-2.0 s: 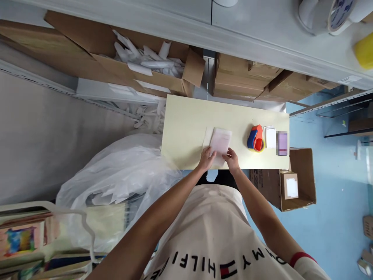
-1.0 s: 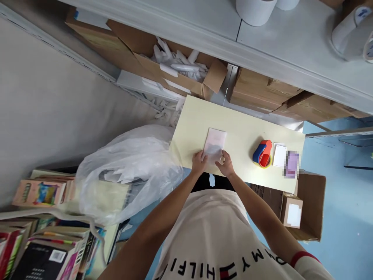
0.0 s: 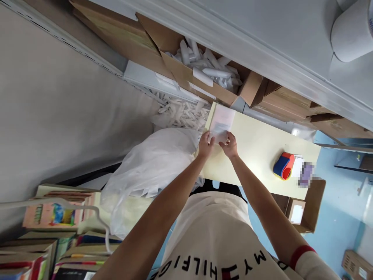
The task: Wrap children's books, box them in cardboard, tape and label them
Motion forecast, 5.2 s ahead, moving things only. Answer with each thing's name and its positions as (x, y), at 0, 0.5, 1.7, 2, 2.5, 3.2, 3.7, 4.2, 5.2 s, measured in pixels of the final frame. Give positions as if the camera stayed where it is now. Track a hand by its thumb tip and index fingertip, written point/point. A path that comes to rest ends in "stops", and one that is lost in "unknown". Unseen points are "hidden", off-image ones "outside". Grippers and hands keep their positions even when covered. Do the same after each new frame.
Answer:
small cardboard box with white labels: hidden hidden outside outside outside outside outside outside (226, 224)
left hand: (213, 137)/(210, 131) (214, 142)/(209, 134) (209, 232)/(205, 220) outside/(171, 272) outside outside outside outside (196, 272)/(188, 258)
right hand: (219, 143)/(226, 131) (220, 148)/(228, 133) (217, 218)/(215, 208) (179, 271)/(177, 253) outside outside outside outside (260, 213)/(260, 192)

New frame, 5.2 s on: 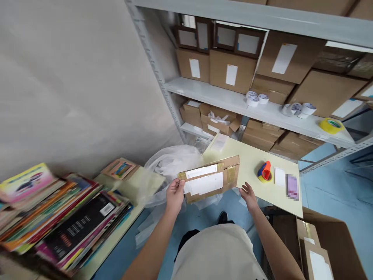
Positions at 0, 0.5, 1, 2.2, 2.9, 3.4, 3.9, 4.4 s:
small cardboard box with white labels: (210, 179) (233, 161) (233, 151) (239, 156) (239, 155) (236, 159) stops
left hand: (186, 178)/(182, 181) (217, 152)/(213, 154) (220, 143)/(218, 145) (225, 157)/(226, 153) (228, 158)/(229, 151) (224, 156)/(223, 158) (224, 157)/(220, 154) (226, 158)/(224, 155)
right hand: (240, 189)/(244, 183) (257, 160)/(260, 155) (258, 157)/(259, 157) (254, 149)/(251, 150) (257, 154)/(258, 151) (248, 166)/(251, 160) stops

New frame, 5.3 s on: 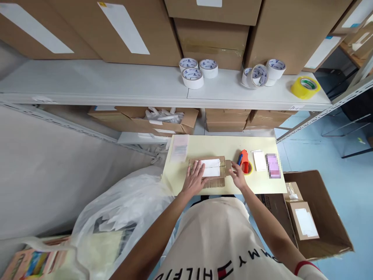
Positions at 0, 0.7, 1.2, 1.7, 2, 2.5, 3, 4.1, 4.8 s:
small cardboard box with white labels: (209, 170) (208, 173) (210, 173) (210, 174) (205, 178) (203, 179) (203, 179) (205, 175) (199, 175)
blue and orange tape dispenser: (244, 162) (243, 161) (242, 155) (212, 167) (215, 167) (213, 169) (221, 172) (221, 170) (227, 167)
left hand: (206, 177)/(204, 164) (210, 180)/(205, 166) (209, 180)/(207, 166) (210, 179)/(211, 169) (199, 165)/(203, 162) (203, 164)/(205, 167) (189, 167)/(189, 171) (201, 183)/(207, 157) (198, 186)/(197, 160)
right hand: (229, 169)/(230, 162) (235, 169)/(241, 156) (250, 154)/(248, 152) (217, 157)/(223, 165) (220, 158)/(224, 165) (215, 164)/(219, 165) (222, 167)/(227, 168) (224, 171)/(227, 167) (230, 168)/(228, 164)

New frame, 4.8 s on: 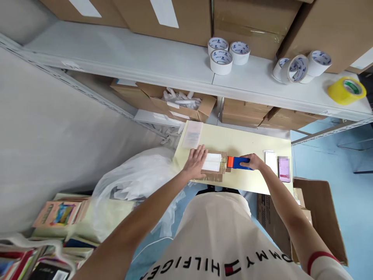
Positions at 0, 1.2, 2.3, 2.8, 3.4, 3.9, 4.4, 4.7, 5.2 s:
small cardboard box with white labels: (210, 165) (207, 163) (209, 161) (216, 164) (216, 162) (220, 163) (220, 164) (220, 166) (222, 162)
blue and orange tape dispenser: (239, 163) (254, 163) (253, 171) stops
left hand: (206, 175)/(209, 150) (221, 165)/(220, 152) (190, 161)/(193, 150) unknown
right hand: (240, 164)/(238, 159) (252, 170)/(254, 159) (225, 171)/(232, 159) (228, 168)/(231, 161) (229, 183)/(230, 170) (241, 170)/(246, 160) (237, 175)/(236, 170) (229, 186)/(236, 164) (235, 168)/(237, 150)

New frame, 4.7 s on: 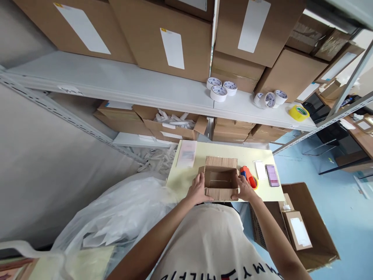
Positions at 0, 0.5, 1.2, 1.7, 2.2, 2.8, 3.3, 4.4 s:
pink book in white wrapping: (187, 153) (187, 153) (187, 153) (187, 153) (188, 154) (186, 157) (220, 154) (227, 167)
small cardboard box with white labels: (221, 179) (222, 175) (226, 171) (229, 171) (229, 172) (228, 171) (225, 172) (223, 171)
left hand: (212, 198)/(205, 173) (213, 190)/(205, 171) (216, 186)/(206, 170) (192, 177)/(188, 170) (186, 161)/(182, 157) (176, 166)/(178, 160) (205, 158)/(207, 152) (199, 170)/(188, 164)
right hand: (231, 198)/(234, 175) (234, 180)/(233, 163) (231, 174)/(233, 160) (215, 187)/(205, 176) (215, 188)/(207, 179) (213, 188)/(203, 176) (233, 182)/(240, 166) (242, 176)/(245, 168)

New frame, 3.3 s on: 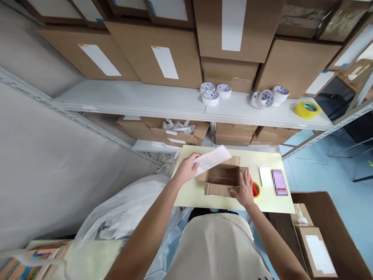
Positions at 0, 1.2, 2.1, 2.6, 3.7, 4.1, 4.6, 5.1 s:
pink book in white wrapping: (212, 159) (223, 173) (223, 173) (223, 173) hidden hidden hidden hidden
blue and orange tape dispenser: (255, 188) (255, 188) (255, 188) (255, 188) (255, 188) (255, 188) (255, 188) (249, 182)
left hand: (197, 163)/(200, 158) (196, 175)/(186, 169) (205, 182)/(205, 178) (205, 179)/(205, 174) (217, 192)/(219, 167) (218, 193)/(218, 170) (220, 195)/(219, 174) (222, 195)/(218, 172)
right hand: (231, 188)/(239, 171) (242, 182)/(247, 173) (237, 184)/(235, 180) (238, 163)/(235, 159) (235, 180)/(232, 175) (233, 178)/(231, 172) (231, 177)/(231, 172) (249, 187)/(250, 183)

